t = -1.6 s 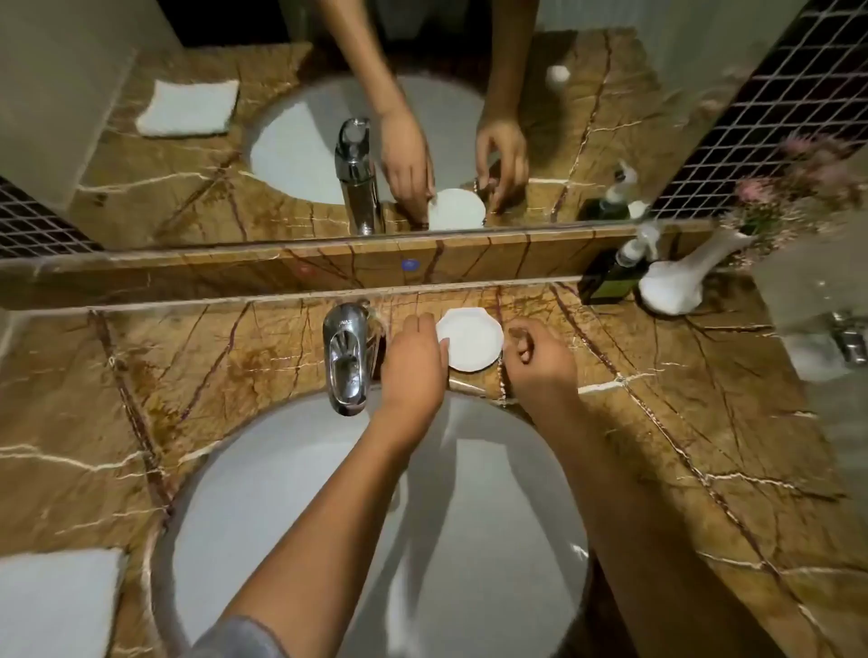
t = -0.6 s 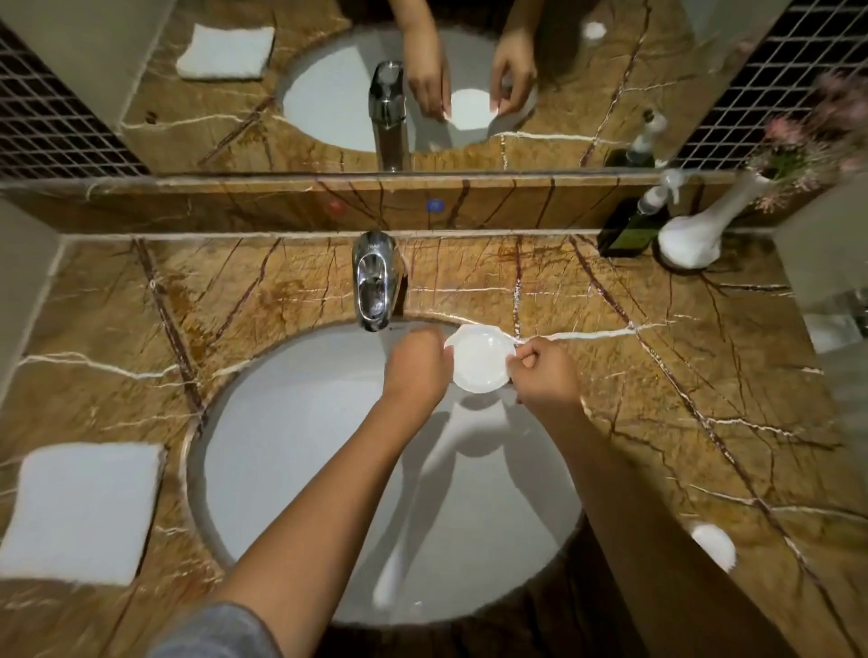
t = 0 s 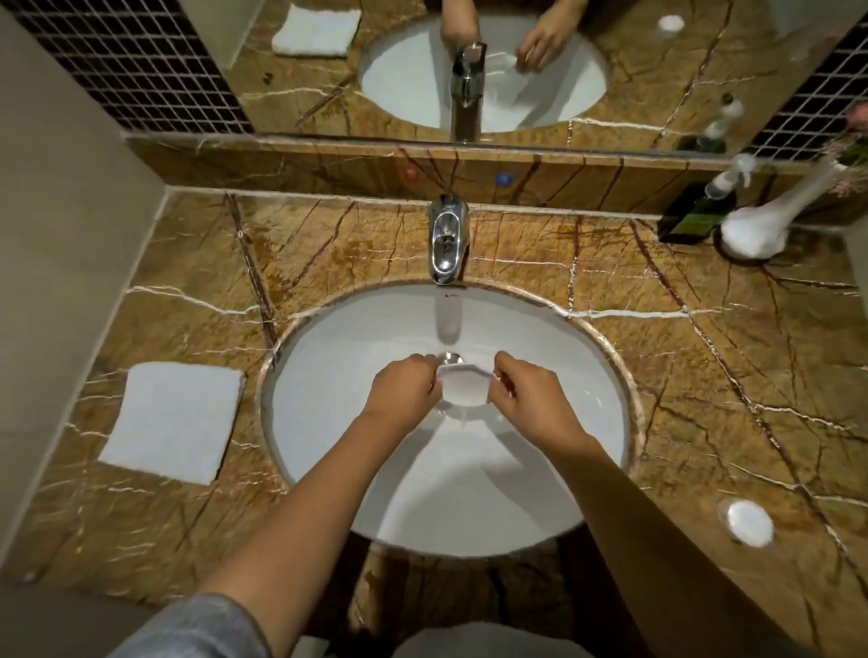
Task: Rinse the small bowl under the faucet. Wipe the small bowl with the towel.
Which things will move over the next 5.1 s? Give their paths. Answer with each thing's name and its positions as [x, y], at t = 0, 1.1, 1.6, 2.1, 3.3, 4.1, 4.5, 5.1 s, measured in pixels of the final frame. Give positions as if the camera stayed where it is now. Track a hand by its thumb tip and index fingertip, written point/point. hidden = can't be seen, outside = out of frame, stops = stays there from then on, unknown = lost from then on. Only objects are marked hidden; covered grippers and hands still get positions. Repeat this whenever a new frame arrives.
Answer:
small white shell-shaped bowl: [464, 385] [233, 370] [85, 421] [64, 420] [327, 364] [375, 353] [379, 339] [391, 339]
white hand towel: [175, 419] [175, 419] [214, 416] [156, 437] [363, 343] [420, 353] [402, 374] [432, 385]
left hand: [435, 374]/[425, 379] [203, 367]/[220, 368] [40, 439]/[61, 427] [23, 439]/[39, 430] [294, 347]/[313, 342] [344, 337]/[368, 339] [341, 334]/[363, 333] [362, 336]/[388, 335]
right hand: [497, 378]/[504, 386] [266, 361]/[267, 369] [185, 384]/[187, 368] [117, 466]/[131, 449] [341, 370]/[335, 317] [413, 373]/[397, 325] [383, 386]/[379, 351] [397, 374]/[394, 345]

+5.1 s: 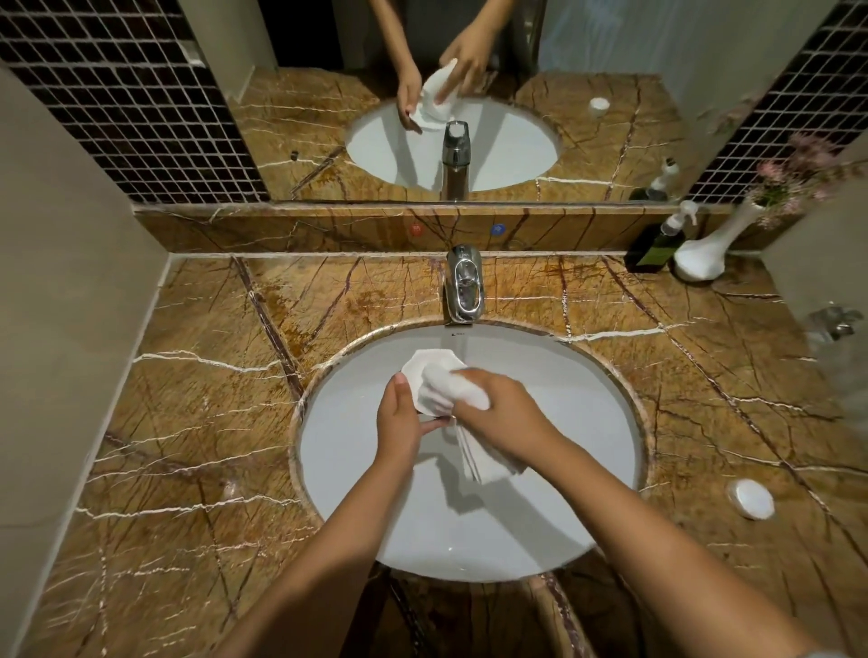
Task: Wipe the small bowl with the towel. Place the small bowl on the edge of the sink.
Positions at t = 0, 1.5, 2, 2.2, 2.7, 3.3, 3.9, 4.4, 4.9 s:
small white shell-shaped bowl: [425, 376] [485, 418] [491, 410] [474, 414] [468, 378] [467, 413] [387, 365] [208, 409] [153, 447]
white hand towel: [468, 414] [532, 423] [541, 427] [540, 456] [543, 388] [529, 433] [463, 444] [218, 474] [212, 524]
left hand: [399, 376]/[419, 373] [456, 391]/[477, 391] [480, 414]/[496, 412] [453, 387]/[471, 389] [449, 370]/[463, 334] [445, 397]/[443, 400] [365, 363]/[346, 361] [185, 424]/[161, 434] [126, 463]/[106, 475]
right hand: [452, 403]/[440, 378] [514, 409]/[492, 375] [510, 411]/[495, 409] [515, 441]/[518, 446] [529, 374]/[520, 358] [526, 439]/[501, 403] [449, 424]/[442, 421] [187, 481]/[193, 462] [193, 491]/[202, 451]

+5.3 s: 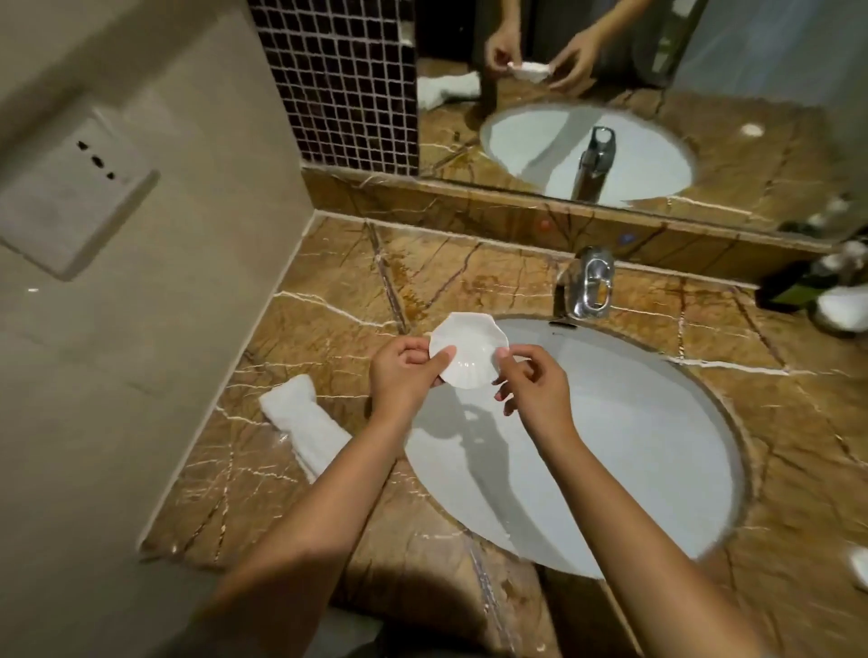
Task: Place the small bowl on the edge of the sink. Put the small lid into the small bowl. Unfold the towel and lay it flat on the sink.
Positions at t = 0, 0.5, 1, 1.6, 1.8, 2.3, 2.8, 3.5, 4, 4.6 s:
small white shell-shaped bowl: [468, 350] [649, 371] [657, 305] stops
small round white lid: [859, 566] [859, 566] [859, 566] [859, 566] [859, 566] [864, 561] [851, 561] [713, 335] [651, 297] [658, 298]
left hand: [451, 349]/[433, 351] [620, 363]/[610, 368] [631, 301]/[625, 306] [628, 303]/[630, 307] [649, 338]/[645, 341] [799, 471]/[787, 461] [784, 481]/[769, 475] [662, 379]/[658, 376] [608, 360]/[605, 361] [515, 376]/[515, 373]
right hand: [500, 353]/[499, 355] [686, 380]/[668, 383] [691, 308]/[680, 303] [707, 315]/[705, 309] [733, 364]/[732, 354] [863, 551]/outside [852, 572]/outside [704, 343]/[715, 321] [652, 309]/[653, 286] [535, 379]/[529, 364]

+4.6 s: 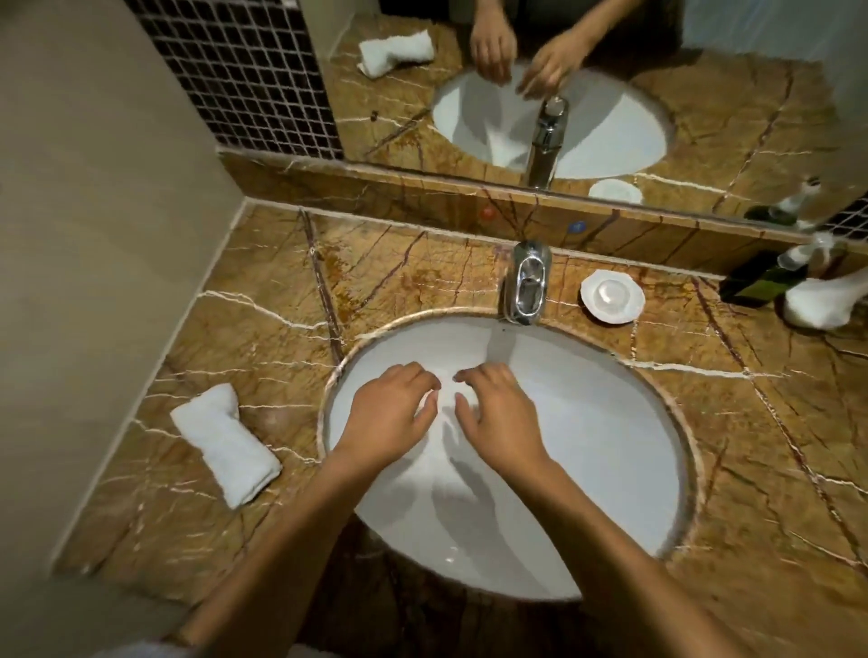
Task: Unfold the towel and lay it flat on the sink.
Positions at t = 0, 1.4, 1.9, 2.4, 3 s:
white hand towel: [225, 444] [234, 418] [258, 397] [253, 419] [259, 409]
left hand: [435, 391]/[439, 386] [193, 389]/[203, 383] [190, 451]/[205, 432] [186, 469]/[190, 466] [245, 445]/[248, 400]
right hand: [460, 393]/[456, 374] [259, 385]/[272, 383] [268, 448]/[275, 443] [257, 486]/[266, 481] [254, 462]/[264, 415]

